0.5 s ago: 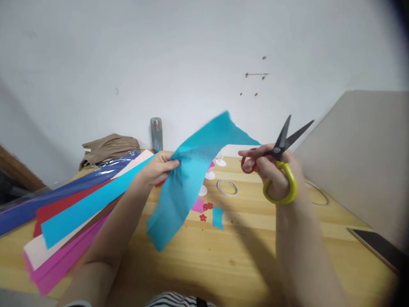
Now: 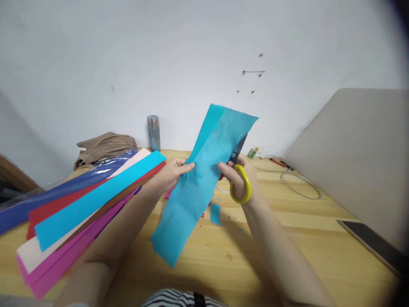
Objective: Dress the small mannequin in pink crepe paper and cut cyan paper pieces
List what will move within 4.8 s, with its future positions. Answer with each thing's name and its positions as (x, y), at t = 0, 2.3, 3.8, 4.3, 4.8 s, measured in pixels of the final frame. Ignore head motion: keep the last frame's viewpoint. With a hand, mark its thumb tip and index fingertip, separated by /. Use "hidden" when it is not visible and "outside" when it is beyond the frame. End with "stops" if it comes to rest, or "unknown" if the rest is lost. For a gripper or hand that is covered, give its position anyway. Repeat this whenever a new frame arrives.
large cyan crepe paper sheet: (199, 175) (201, 183) (167, 158) (166, 160) (155, 159)
scissors with red and yellow handles: (236, 169) (245, 198) (221, 204) (190, 233) (185, 232)
left hand: (197, 165)/(200, 171) (207, 176)/(202, 185) (163, 146)/(164, 150) (164, 145)/(163, 150) (152, 140)/(154, 145)
right hand: (216, 164)/(225, 163) (239, 205)/(231, 201) (206, 210)/(209, 203) (192, 239)/(185, 228) unknown

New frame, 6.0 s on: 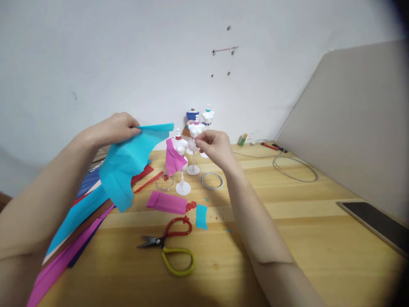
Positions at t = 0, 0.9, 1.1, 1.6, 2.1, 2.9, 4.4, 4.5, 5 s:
large cyan crepe paper sheet: (128, 160) (139, 159) (139, 159) (138, 160) (139, 159) (140, 159) (161, 156) stops
left hand: (138, 132)/(133, 139) (155, 133)/(153, 138) (155, 134)/(153, 139) (155, 136)/(150, 137) (151, 135)/(148, 136) (154, 136)/(149, 137) (169, 169)/(166, 168) (167, 169)/(166, 172) (181, 163)/(176, 171)
right hand: (198, 143)/(196, 145) (194, 148)/(178, 143) (193, 149)/(177, 143) (193, 149)/(177, 144) (195, 150)/(181, 147) (181, 150)/(180, 137) (177, 145)/(186, 154) (177, 145)/(185, 154) (176, 146)/(183, 154)

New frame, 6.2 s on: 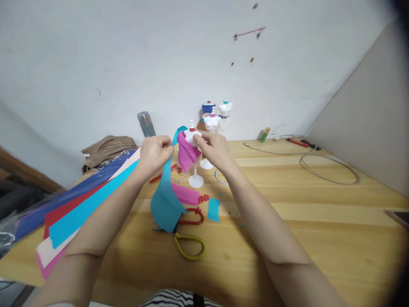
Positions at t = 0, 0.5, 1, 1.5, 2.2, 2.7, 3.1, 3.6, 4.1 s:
large cyan crepe paper sheet: (166, 192) (135, 173) (134, 178) (137, 186) (116, 192) (128, 206) (140, 211) (135, 188) (133, 205)
scissors with red and yellow handles: (180, 231) (180, 231) (180, 231) (181, 232) (190, 227) (204, 211) (186, 196) (198, 239) (186, 188)
wide folded pink crepe paper piece: (187, 153) (182, 157) (178, 171) (178, 174) (144, 209) stops
left hand: (169, 149)/(166, 154) (143, 144)/(140, 145) (123, 159)/(115, 163) (126, 167)/(124, 173) (104, 168)/(98, 174) (132, 189)/(124, 187) (137, 173)/(132, 168) (134, 172)/(138, 173) (141, 191)/(135, 189)
right hand: (193, 135)/(200, 148) (204, 130)/(203, 142) (182, 227)/(181, 224) (192, 239)/(183, 230) (200, 235)/(182, 217) (191, 221)/(197, 209) (172, 206)/(182, 192) (208, 245)/(194, 241) (161, 197)/(176, 182)

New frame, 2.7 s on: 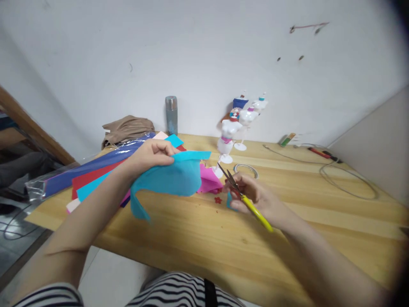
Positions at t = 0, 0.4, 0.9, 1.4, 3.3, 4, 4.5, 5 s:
large cyan crepe paper sheet: (171, 177) (177, 185) (170, 164) (176, 177) hidden (201, 177) (209, 177) (204, 173)
scissors with red and yellow handles: (240, 194) (222, 179) (219, 221) (235, 169) (212, 202) (262, 154) (268, 151) (269, 144)
left hand: (176, 163)/(168, 160) (176, 150)/(175, 143) (172, 148)/(173, 151) (185, 165)/(179, 163) unknown
right hand: (227, 201)/(229, 192) (209, 185)/(216, 174) (228, 227)/(215, 221) (209, 173)/(222, 163) (209, 213)/(213, 204) (229, 155)/(243, 146) (235, 147)/(251, 146) (239, 143)/(250, 140)

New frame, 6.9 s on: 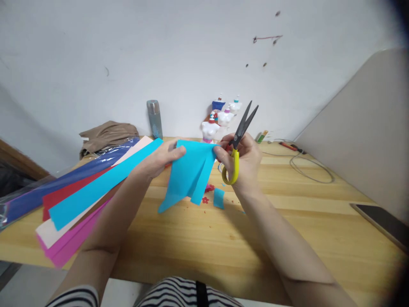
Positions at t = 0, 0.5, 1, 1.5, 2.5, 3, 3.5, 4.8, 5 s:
scissors with red and yellow handles: (235, 147) (235, 145) (236, 142) (233, 145) (238, 142) (237, 141) (234, 142) (242, 142) (243, 138)
right hand: (209, 145)/(224, 143) (212, 142)/(227, 140) (220, 139)/(225, 142) (209, 148)/(222, 143) (218, 143)/(225, 142) (215, 146)/(223, 142) (212, 149)/(221, 144) (217, 142)/(229, 141) (221, 139)/(231, 138)

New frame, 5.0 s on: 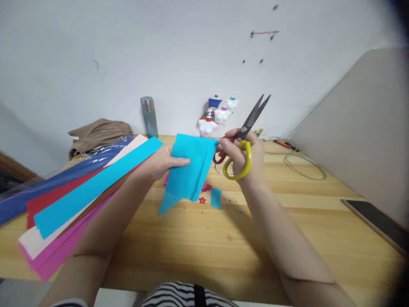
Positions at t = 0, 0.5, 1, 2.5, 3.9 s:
large cyan crepe paper sheet: (190, 167) (177, 165) (179, 168) (171, 172) (171, 174)
scissors with red and yellow handles: (242, 137) (240, 160) (235, 162) (228, 172) (228, 172)
left hand: (195, 161)/(196, 156) (180, 154)/(181, 149) (181, 159)/(182, 155) (172, 170)/(174, 164) (175, 171)/(176, 166)
right hand: (219, 139)/(229, 137) (257, 156)/(219, 172) (248, 158)/(213, 172) (233, 166)/(212, 188) (229, 167)/(218, 187)

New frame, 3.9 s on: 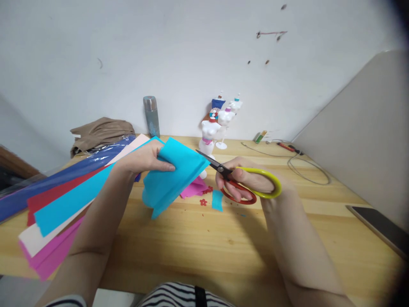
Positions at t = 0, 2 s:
large cyan crepe paper sheet: (173, 175) (179, 185)
left hand: (176, 172)/(177, 167) (184, 179)/(184, 176)

